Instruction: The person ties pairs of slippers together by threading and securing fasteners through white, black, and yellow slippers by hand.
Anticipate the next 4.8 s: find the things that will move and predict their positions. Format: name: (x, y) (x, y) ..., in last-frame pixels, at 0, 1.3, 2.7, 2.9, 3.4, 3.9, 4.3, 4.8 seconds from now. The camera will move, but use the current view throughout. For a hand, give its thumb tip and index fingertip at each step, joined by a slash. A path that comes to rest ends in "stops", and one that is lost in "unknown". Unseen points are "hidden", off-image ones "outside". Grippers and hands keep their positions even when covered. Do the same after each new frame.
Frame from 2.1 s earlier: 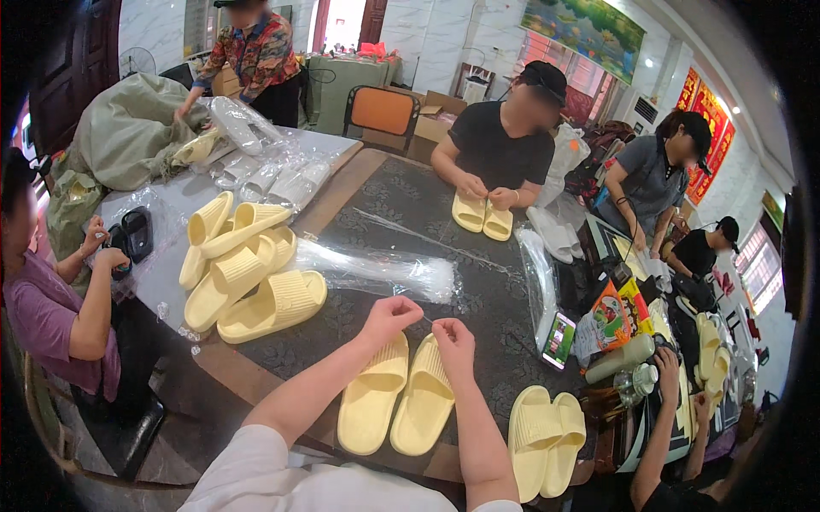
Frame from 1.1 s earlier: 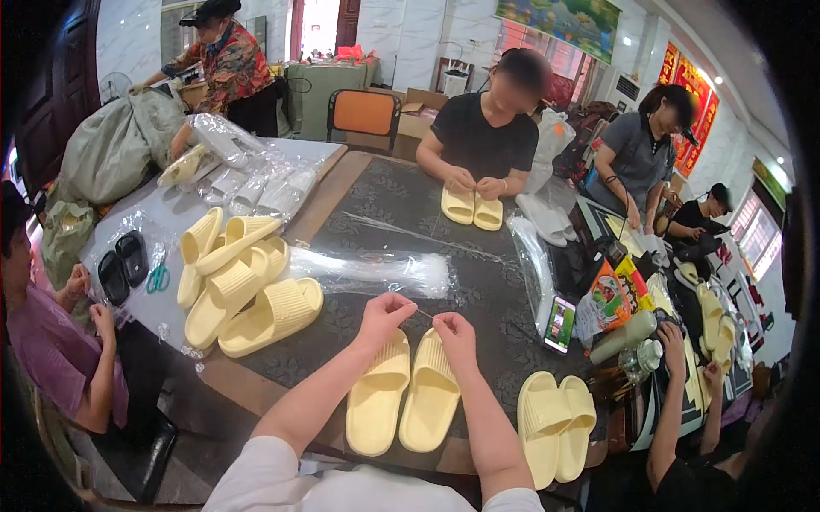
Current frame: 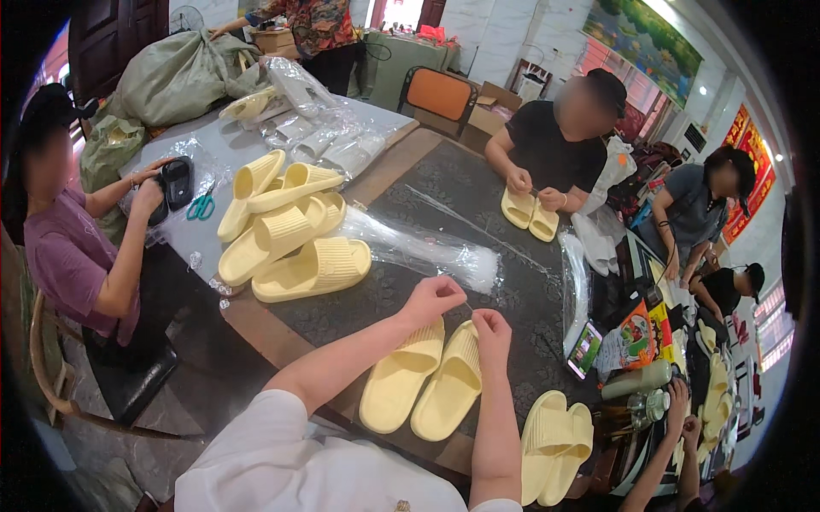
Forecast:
left hand: (463, 299)/(461, 296) (454, 293)/(451, 291) (457, 296)/(454, 294) (461, 313)/(458, 312) (454, 295)/(452, 294) (451, 289)/(447, 289) (440, 259)/(433, 228) (267, 179)/(258, 172)
right hand: (476, 316)/(475, 314) (471, 313)/(471, 312) (472, 313)/(472, 311) (463, 317)/(463, 316) (469, 313)/(468, 312) (477, 314)/(486, 309) (426, 376)/(445, 376) (412, 367)/(445, 375)

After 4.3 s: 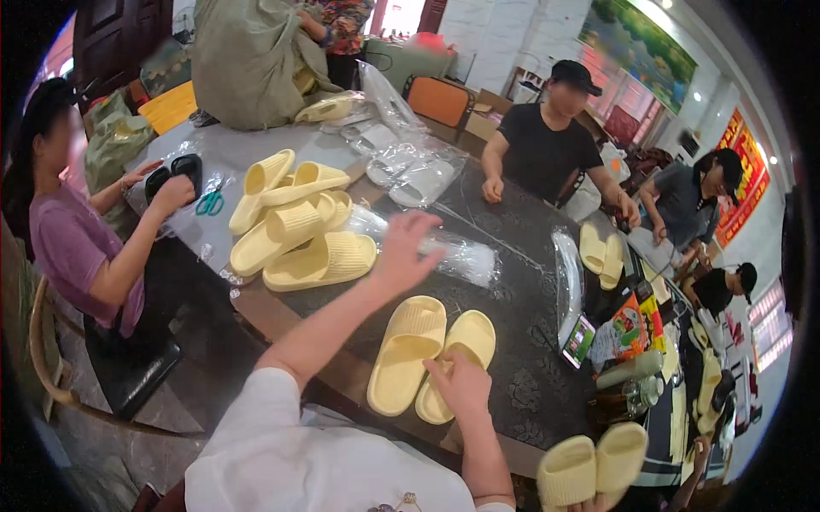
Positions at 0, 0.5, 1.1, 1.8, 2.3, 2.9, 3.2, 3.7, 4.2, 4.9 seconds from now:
yellow slipper: (406, 355) (405, 354) (488, 423) (539, 433) stops
yellow slipper: (459, 361) (460, 361) (533, 407) (567, 442) stops
yellow slipper: (260, 187) (265, 174) (287, 113) (491, 276) (464, 303) (424, 344) (409, 358) stops
yellow slipper: (305, 183) (304, 183) (304, 162) (489, 347) (463, 359) (468, 375) (460, 381) stops
left hand: (442, 251)/(436, 222) (276, 178)/(266, 171) (288, 138)/(289, 109) (451, 363)/(466, 285) (457, 371)/(474, 310) (434, 378)/(454, 331) (466, 323)/(469, 305) (471, 311)/(466, 310) (469, 291)/(469, 291) (475, 307)/(475, 306)
right hand: (429, 363)/(447, 364) (416, 354)/(446, 363) (512, 427)/(518, 425) (496, 418)/(560, 397) (470, 374)/(511, 350) (495, 363)/(516, 342) (482, 324)/(494, 335) (482, 304)/(479, 315) (480, 308)/(481, 308) (479, 311)/(481, 315)

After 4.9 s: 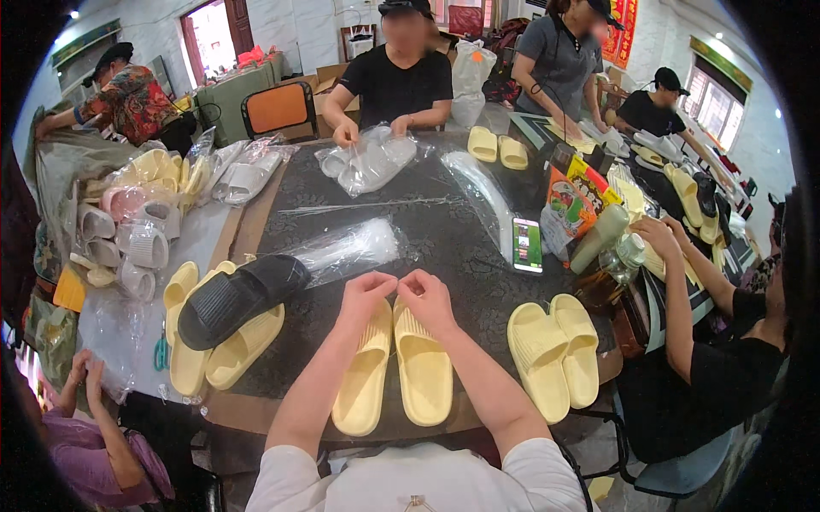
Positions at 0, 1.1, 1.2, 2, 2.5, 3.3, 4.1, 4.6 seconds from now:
left hand: (394, 285)/(395, 283) (389, 280)/(389, 279) (385, 278)/(386, 276) (393, 284)/(394, 281) (393, 277)/(393, 275) (391, 278)/(392, 275) (393, 277)/(389, 274) (309, 270)/(266, 258)

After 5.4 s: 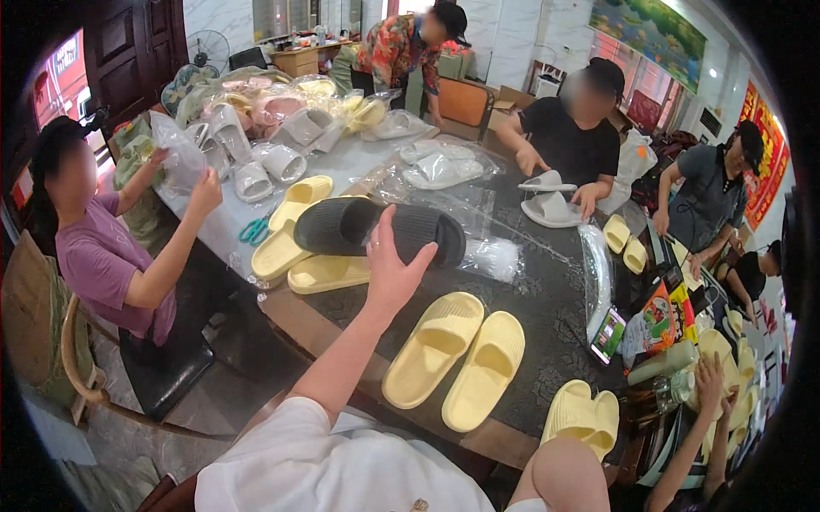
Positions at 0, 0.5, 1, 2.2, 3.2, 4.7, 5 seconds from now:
yellow slipper: (433, 348) (433, 348) (433, 348) (433, 348) (441, 349) (569, 425) (569, 425)
yellow slipper: (484, 370) (484, 370) (484, 370) (484, 370) (493, 366) (602, 430) (602, 430)
black slipper: (343, 227) (380, 250) (377, 257) (381, 257) (402, 252) (432, 333) (417, 362)
black slipper: (416, 237) (429, 295) (422, 312) (418, 318) (417, 325) (482, 355) (487, 395)
left hand: (432, 249)/(394, 208) (426, 293)/(402, 254) (416, 305)/(398, 270) (409, 304)/(396, 274) (409, 310)/(407, 277) (435, 351)/(430, 306) (405, 330)/(417, 300)
right hand: (670, 406)/(681, 390) (695, 386)/(695, 379) (695, 390)/(695, 386) (632, 429)/(628, 431) (457, 363)/(488, 352) (455, 363)/(498, 342) (529, 394)/(536, 372)

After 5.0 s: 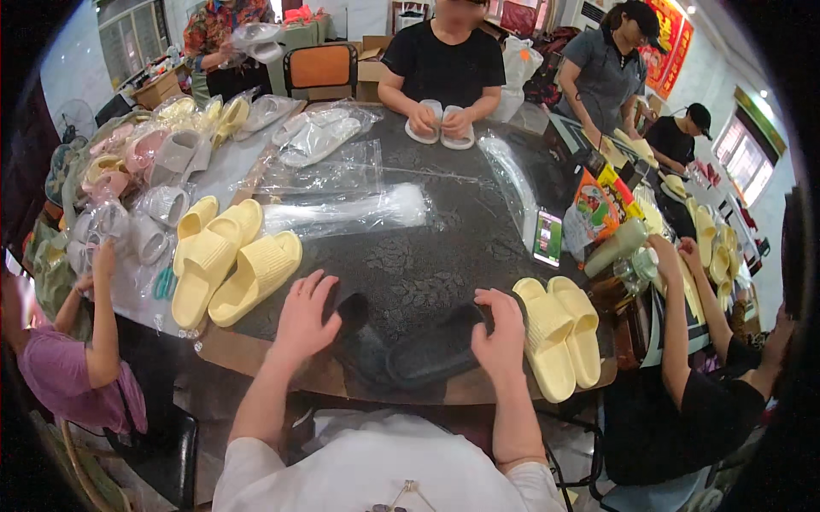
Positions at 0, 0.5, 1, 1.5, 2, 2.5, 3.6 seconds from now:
black slipper: (442, 346) (418, 331) (427, 319) stops
thin clear plastic fastener: hidden hidden hidden (433, 204) (426, 201) (610, 179) (396, 313)
left hand: (333, 315)/(331, 280) (386, 302)/(399, 274) (407, 286)/(410, 266) (414, 274)/(412, 264) (413, 274)/(413, 265) (407, 265)/(408, 259) (384, 256)/(382, 250)
right hand: (485, 325)/(483, 302) (426, 296)/(415, 283) (463, 233)/(458, 233) (439, 202)/(439, 198) (428, 193)/(431, 202) (619, 176)/(605, 183) (400, 335)/(408, 344)

